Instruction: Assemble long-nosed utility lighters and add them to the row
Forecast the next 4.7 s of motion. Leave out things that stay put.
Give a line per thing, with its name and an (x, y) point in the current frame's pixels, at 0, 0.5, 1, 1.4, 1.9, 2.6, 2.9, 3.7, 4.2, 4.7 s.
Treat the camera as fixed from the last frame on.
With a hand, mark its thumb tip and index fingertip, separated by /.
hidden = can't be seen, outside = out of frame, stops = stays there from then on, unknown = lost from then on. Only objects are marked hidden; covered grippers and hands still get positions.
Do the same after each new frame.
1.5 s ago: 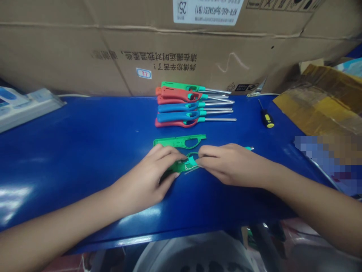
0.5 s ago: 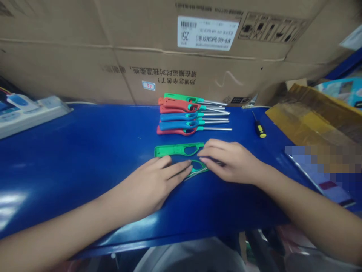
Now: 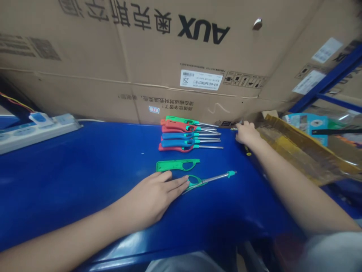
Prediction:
clear lighter fuel tank: (236, 128) (224, 139) (196, 166) (192, 181) (186, 180) (180, 173) (178, 176) (178, 180) stops
left hand: (168, 196)/(190, 185) (173, 194)/(191, 184) (183, 189)/(187, 167) (186, 181)/(189, 180) (187, 182)/(189, 186) (184, 176)/(186, 176) (183, 175)/(183, 175) (184, 186)/(180, 180) (185, 187)/(183, 182) (185, 187)/(183, 182)
right hand: (233, 134)/(235, 128) (228, 129)/(230, 126) (195, 167)/(191, 164) (186, 188)/(185, 181) (187, 186)/(186, 174) (195, 183)/(194, 181) (194, 187)/(191, 186) (193, 182)/(194, 179) (193, 182)/(187, 183) (193, 180)/(188, 182)

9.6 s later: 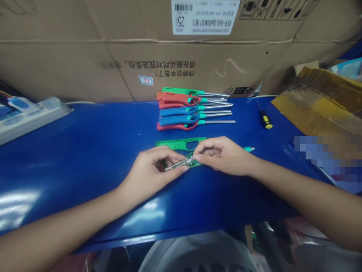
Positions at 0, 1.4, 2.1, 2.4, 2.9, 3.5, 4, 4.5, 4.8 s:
green lighter body with metal nozzle: (195, 162) (195, 162) (195, 162) (195, 162) (190, 160) (190, 161) (190, 160) (188, 162) (181, 163)
left hand: (188, 167)/(186, 163) (187, 167)/(187, 162) (186, 171)/(187, 163) (179, 168)/(182, 164) (176, 167)/(181, 163) (171, 166)/(175, 166) (170, 167)/(176, 167) (170, 168)/(173, 167) (169, 169)/(172, 167)
right hand: (192, 160)/(195, 162) (192, 162)/(196, 164) (193, 162)/(198, 165) (195, 158)/(198, 160) (194, 158)/(197, 158) (194, 157)/(196, 159) (198, 158)/(193, 159) (197, 172)/(184, 161) (198, 172)/(183, 162)

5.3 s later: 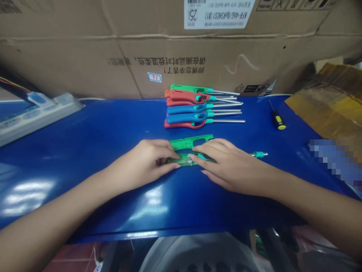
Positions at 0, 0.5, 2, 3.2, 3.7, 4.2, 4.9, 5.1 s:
green lighter casing half: (187, 142) (187, 142) (187, 142) (189, 142) (195, 132) (195, 155) (192, 158) (192, 158)
left hand: (179, 166)/(183, 162) (180, 163)/(181, 162) (180, 166)/(182, 161) (181, 165)/(184, 157) (182, 160)/(187, 139) (180, 165)/(185, 152) (181, 168)/(186, 157) (182, 168)/(185, 158)
right hand: (204, 171)/(190, 159) (206, 172)/(193, 160) (211, 167)/(197, 155) (216, 147)/(204, 145) (216, 135)/(219, 135) (205, 160)/(202, 147) (204, 166)/(202, 153) (204, 165)/(202, 153)

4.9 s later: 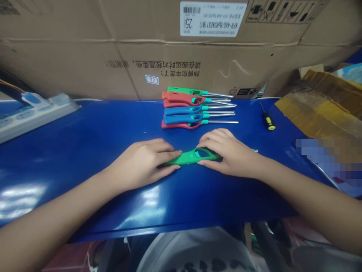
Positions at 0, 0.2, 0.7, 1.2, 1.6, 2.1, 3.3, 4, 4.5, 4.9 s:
green lighter body with metal nozzle: (192, 161) (192, 161) (193, 161) (192, 160) (191, 159) (194, 153) (192, 166) (193, 159) (192, 151) (190, 143)
green lighter casing half: (188, 157) (188, 157) (188, 157) (188, 156) (189, 156) (189, 151) (188, 164) (189, 158) (188, 151) (184, 143)
left hand: (178, 167)/(182, 157) (178, 167)/(182, 157) (178, 166)/(182, 157) (178, 165)/(180, 155) (180, 163)/(181, 155) (182, 161)/(185, 150) (188, 175)/(185, 164) (185, 167)/(185, 158) (179, 160)/(177, 154) (173, 153)/(169, 152)
right hand: (200, 164)/(198, 152) (200, 164)/(198, 152) (200, 165)/(198, 153) (199, 163)/(197, 152) (201, 161)/(202, 157) (202, 157)/(201, 152) (199, 170)/(195, 162) (202, 160)/(200, 155) (204, 154)/(201, 148) (228, 138)/(222, 129)

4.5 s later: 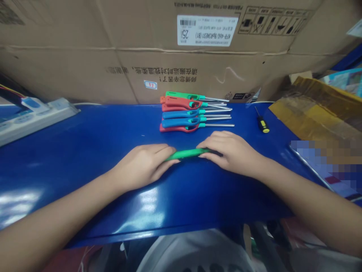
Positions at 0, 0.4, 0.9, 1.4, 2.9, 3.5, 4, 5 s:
green lighter body with metal nozzle: (190, 154) (188, 146) (193, 148) (193, 152) (190, 158) (191, 153) (193, 155) (196, 157)
green lighter casing half: (186, 153) (182, 146) (187, 149) (186, 153) (183, 158) (185, 153) (186, 154) (188, 157)
left hand: (177, 163)/(176, 157) (171, 155)/(167, 154) (174, 159)/(175, 154) (174, 162)/(176, 157) (176, 167)/(176, 162) (173, 163)/(174, 151) (175, 163)/(175, 154) (172, 164)/(179, 156)
right hand: (202, 156)/(198, 151) (224, 141)/(219, 132) (210, 147)/(208, 145) (209, 151)/(205, 148) (206, 158)/(201, 158) (203, 156)/(201, 152) (205, 155)/(211, 157) unknown

